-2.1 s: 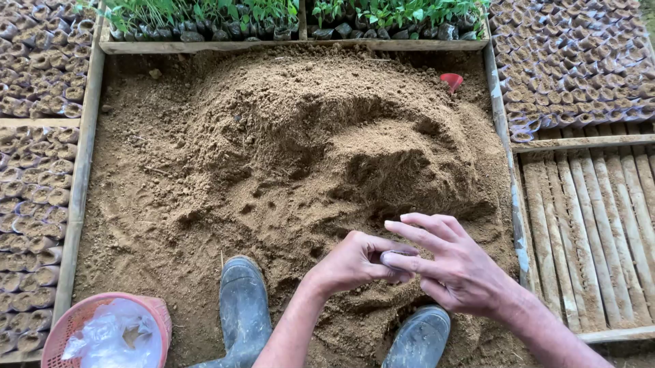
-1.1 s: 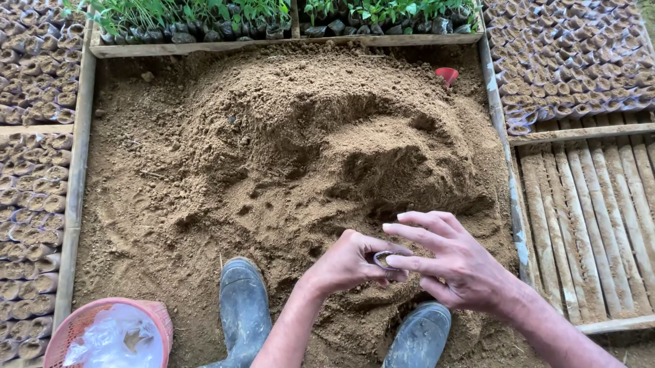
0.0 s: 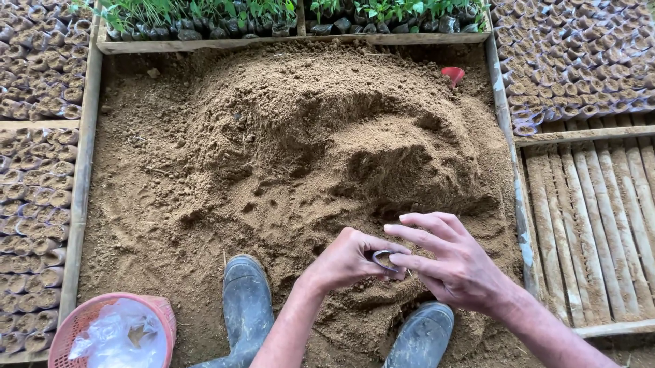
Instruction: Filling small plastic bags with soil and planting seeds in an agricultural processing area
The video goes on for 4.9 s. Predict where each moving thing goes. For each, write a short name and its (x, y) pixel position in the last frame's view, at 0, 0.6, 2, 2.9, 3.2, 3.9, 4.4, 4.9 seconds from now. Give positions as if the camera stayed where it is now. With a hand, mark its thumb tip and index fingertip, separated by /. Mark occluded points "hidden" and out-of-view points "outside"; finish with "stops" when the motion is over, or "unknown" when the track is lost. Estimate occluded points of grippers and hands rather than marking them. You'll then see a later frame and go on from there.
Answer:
small soil-filled plastic bag: (387, 261) (383, 256) (376, 254) (377, 253) (361, 244) (354, 238) (373, 242) (378, 250)
left hand: (397, 276)/(409, 256) (393, 272)/(402, 252) (391, 269)/(398, 250) (392, 273)/(400, 252) (371, 257)/(377, 237) (364, 253)/(365, 230) (383, 262)/(383, 242) (385, 269)/(386, 255)
right hand: (414, 261)/(390, 258) (406, 264)/(386, 255) (403, 260)/(376, 252) (398, 255)/(370, 256) (415, 235)/(391, 225) (395, 224)/(387, 211) (404, 237)/(383, 220) (404, 242)/(373, 236)

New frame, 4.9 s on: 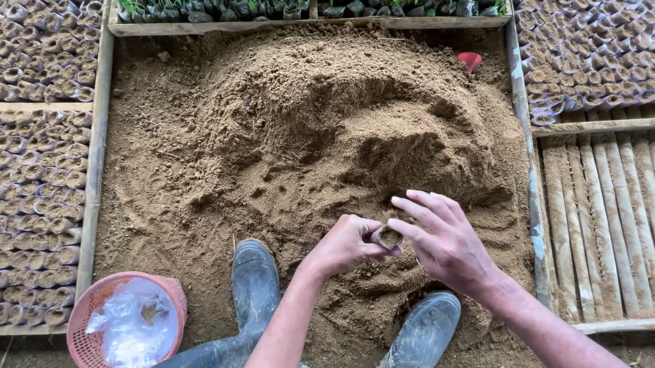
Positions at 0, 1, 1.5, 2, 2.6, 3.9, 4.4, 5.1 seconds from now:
right hand: (415, 230)/(384, 223) (410, 244)/(379, 236) (413, 247)/(384, 239) (410, 238)/(372, 243) (420, 237)/(376, 243) (421, 247)/(384, 246) (413, 247)/(378, 243) (402, 253)/(398, 250)

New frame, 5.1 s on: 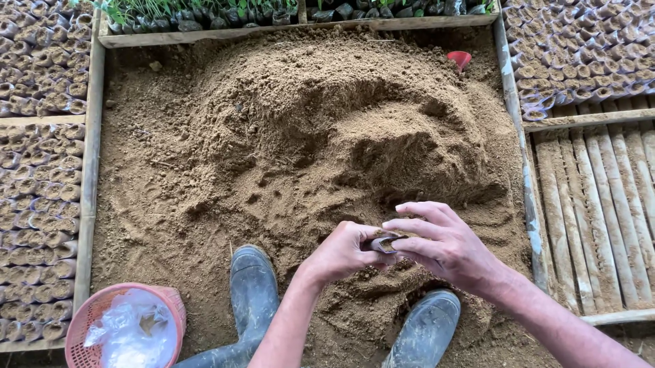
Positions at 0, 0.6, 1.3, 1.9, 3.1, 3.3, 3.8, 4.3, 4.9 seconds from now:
right hand: (396, 253)/(392, 249) (400, 246)/(393, 242) (394, 248)/(373, 235) (399, 250)/(376, 237) (399, 248)/(377, 241) (398, 248)/(373, 242) (395, 246)/(383, 236) (394, 247)/(370, 236) (395, 249)/(381, 238)

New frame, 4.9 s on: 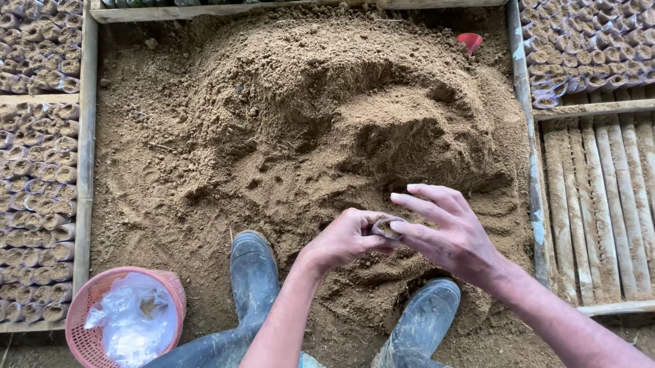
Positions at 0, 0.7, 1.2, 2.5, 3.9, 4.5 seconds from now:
small soil-filled plastic bag: (388, 228) (390, 228) (392, 227) (408, 212) (411, 211) (428, 207)
left hand: (398, 245)/(405, 225) (400, 248)/(409, 225) (402, 246)/(411, 225) (406, 222)/(406, 203) (406, 204)/(389, 190) (422, 215)/(412, 175)
right hand: (402, 239)/(387, 228) (402, 237)/(384, 229) (404, 235)/(389, 228) (404, 224)/(404, 205) (396, 225)/(397, 207) (413, 220)/(416, 198)

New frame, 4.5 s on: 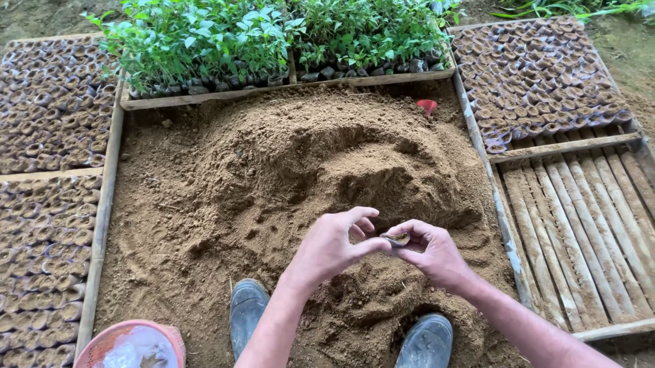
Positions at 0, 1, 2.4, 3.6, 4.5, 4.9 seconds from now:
small soil-filled plastic bag: (397, 240) (392, 197) (374, 255) (372, 263) stops
left hand: (388, 245)/(379, 213) (387, 202)/(391, 190) (380, 264)/(388, 240) (374, 275)/(384, 257) stops
right hand: (388, 254)/(388, 234) (394, 197)/(392, 185) (385, 264)/(376, 246) (385, 270)/(369, 262) (377, 265)/(373, 259) (383, 269)/(379, 259)

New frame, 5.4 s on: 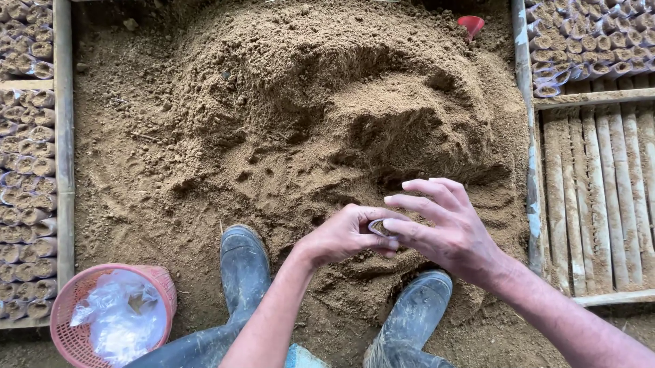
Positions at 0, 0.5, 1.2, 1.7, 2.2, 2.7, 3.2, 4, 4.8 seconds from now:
small soil-filled plastic bag: (383, 229) (384, 230) (387, 232) (392, 233) (402, 227) (413, 221) (471, 179) (587, 83) (562, 88)
left hand: (395, 246)/(408, 221) (395, 244)/(413, 221) (401, 245)/(414, 225) (410, 249)/(421, 229) (413, 254)/(422, 216) (410, 248)/(421, 185) (458, 208)/(473, 158) (459, 200)/(458, 198) (459, 196)/(460, 193)
right hand: (395, 238)/(381, 224) (400, 237)/(377, 227) (403, 241)/(396, 234) (406, 239)/(404, 235) (411, 243)/(414, 206) (405, 229)/(404, 214) (471, 183)/(471, 170) (581, 87)/(579, 79) (554, 94)/(555, 84)

